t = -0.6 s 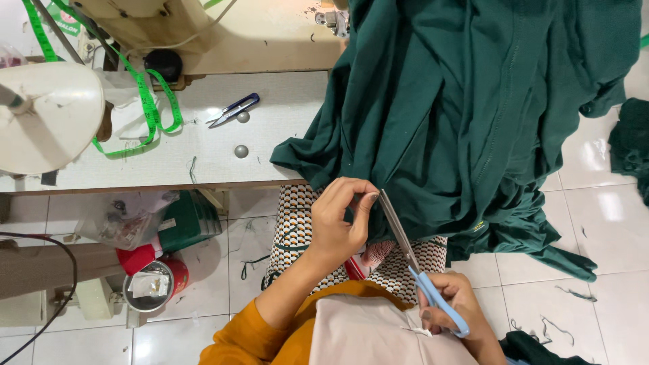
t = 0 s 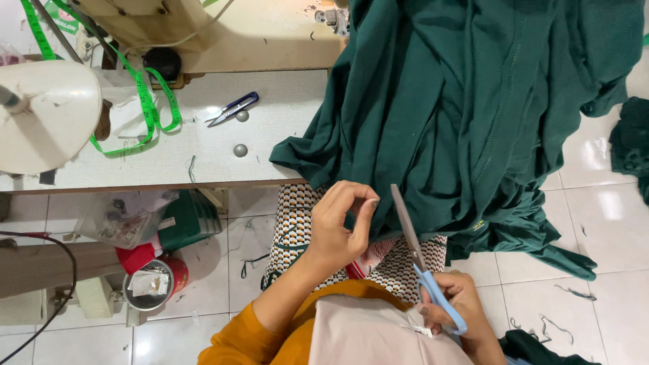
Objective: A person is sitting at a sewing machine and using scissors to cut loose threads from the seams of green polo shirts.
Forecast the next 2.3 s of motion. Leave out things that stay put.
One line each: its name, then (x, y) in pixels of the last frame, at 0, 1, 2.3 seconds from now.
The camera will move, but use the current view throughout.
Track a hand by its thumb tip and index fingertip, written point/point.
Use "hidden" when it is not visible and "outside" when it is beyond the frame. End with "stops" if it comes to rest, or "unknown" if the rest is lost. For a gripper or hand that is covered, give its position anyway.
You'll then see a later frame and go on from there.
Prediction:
blue-handled scissors: (424, 270) (436, 208) (456, 282)
green polo shirt: (446, 122) (419, 145) (419, 142)
left hand: (372, 204)/(373, 209) (372, 256)/(360, 207) (365, 248)/(362, 206)
right hand: (417, 313)/(428, 315) (390, 249)/(405, 247) (460, 321)/(479, 305)

